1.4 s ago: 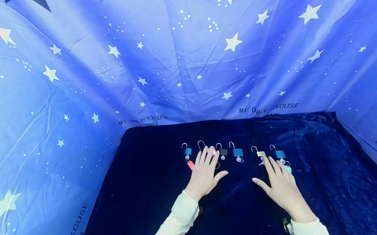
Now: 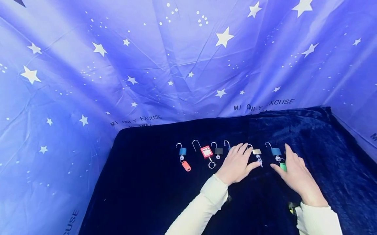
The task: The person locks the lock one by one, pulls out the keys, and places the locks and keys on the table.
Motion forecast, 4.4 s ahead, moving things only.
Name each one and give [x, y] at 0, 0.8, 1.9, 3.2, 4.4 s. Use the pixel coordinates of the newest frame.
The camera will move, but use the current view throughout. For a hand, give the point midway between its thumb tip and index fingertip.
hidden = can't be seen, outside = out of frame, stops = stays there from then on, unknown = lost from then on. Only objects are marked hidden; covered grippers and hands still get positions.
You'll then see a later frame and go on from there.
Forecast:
blue padlock: [275, 151] [275, 151] [276, 152] [274, 149] [257, 150]
key with green tag: [282, 166] [282, 166] [280, 169] [271, 165] [258, 167]
left hand: [261, 155] [275, 151] [277, 153] [278, 150] [257, 140]
right hand: [285, 154] [287, 162] [285, 161] [281, 156] [268, 158]

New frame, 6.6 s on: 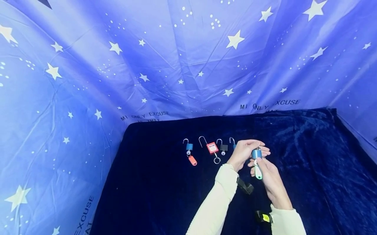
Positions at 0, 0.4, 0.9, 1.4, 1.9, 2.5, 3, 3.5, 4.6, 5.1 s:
blue padlock: [256, 153] [258, 153] [259, 152] [262, 152] [262, 152] [263, 152] [273, 149] [269, 147] [272, 142] [280, 150]
key with green tag: [258, 171] [259, 171] [260, 170] [260, 169] [259, 169] [261, 169] [269, 168] [268, 155] [285, 165] [288, 166]
left hand: [270, 144] [271, 145] [272, 145] [274, 145] [272, 145] [275, 146] [276, 150] [274, 147] [278, 143] [285, 149]
right hand: [259, 159] [261, 159] [263, 159] [266, 157] [265, 157] [266, 158] [273, 157] [273, 157] [285, 162] [287, 166]

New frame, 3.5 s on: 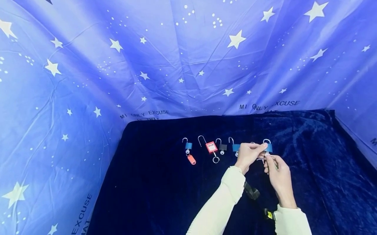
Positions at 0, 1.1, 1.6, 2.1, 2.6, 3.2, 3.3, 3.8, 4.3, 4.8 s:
blue padlock: [269, 147] [271, 142] [279, 150] stops
key with green tag: [267, 155] [284, 165] [287, 166] [286, 168] [288, 165] [286, 168] [286, 168] [290, 179] stops
left hand: [273, 147] [277, 143] [284, 150] [285, 151] [284, 149] [281, 150] [280, 149] [267, 139] [257, 143] [258, 145]
right hand: [272, 157] [284, 162] [285, 166] [285, 166] [288, 167] [288, 169] [289, 170] [289, 163] [278, 157] [272, 153]

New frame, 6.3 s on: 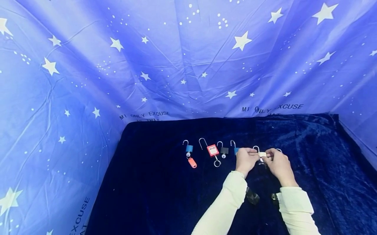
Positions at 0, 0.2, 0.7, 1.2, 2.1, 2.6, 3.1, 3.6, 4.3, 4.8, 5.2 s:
brass padlock: [262, 154] [262, 154] [263, 153] [256, 156] [252, 158] [251, 159] [249, 159] [247, 159] [244, 161] [245, 160] [243, 157]
bunch of silver keys: [262, 162] [262, 163] [262, 160] [257, 163] [253, 167] [250, 168] [249, 168] [247, 167] [245, 168] stops
left hand: [264, 155] [264, 155] [265, 152] [255, 151] [251, 151] [251, 149] [252, 148] [252, 149] [251, 151] [252, 151] [250, 149]
right hand: [270, 156] [271, 156] [271, 154] [265, 158] [261, 160] [259, 160] [258, 160] [256, 160] [253, 161] [254, 161] [252, 158]

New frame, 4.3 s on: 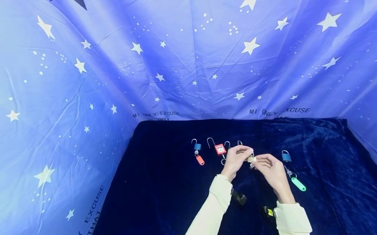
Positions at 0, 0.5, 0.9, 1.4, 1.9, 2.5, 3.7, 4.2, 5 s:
brass padlock: [251, 159] [252, 158] [250, 156] [252, 152] [255, 151] [255, 151] [254, 155] [255, 156] [260, 153]
bunch of silver keys: [252, 166] [253, 165] [251, 163] [254, 162] [255, 163] [256, 161] hidden hidden [261, 161]
left hand: [258, 150] [258, 150] [257, 148] [257, 143] [261, 142] [261, 144] [261, 148] [262, 150] [264, 153]

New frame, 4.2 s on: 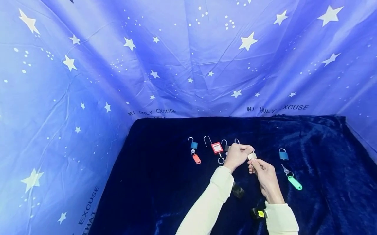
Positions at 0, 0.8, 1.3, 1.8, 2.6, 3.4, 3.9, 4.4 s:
brass padlock: [252, 155] [257, 152] [256, 148] [258, 149] [264, 151] [262, 147] [263, 150] [262, 151]
bunch of silver keys: hidden [258, 160] [257, 156] [258, 157] [265, 159] [264, 166] stops
left hand: [260, 149] [262, 152] [261, 148] [263, 148] [268, 149] [267, 146] [270, 150] [269, 150]
right hand: [255, 160] [259, 157] [260, 159] [263, 161] [269, 162] [273, 172] stops

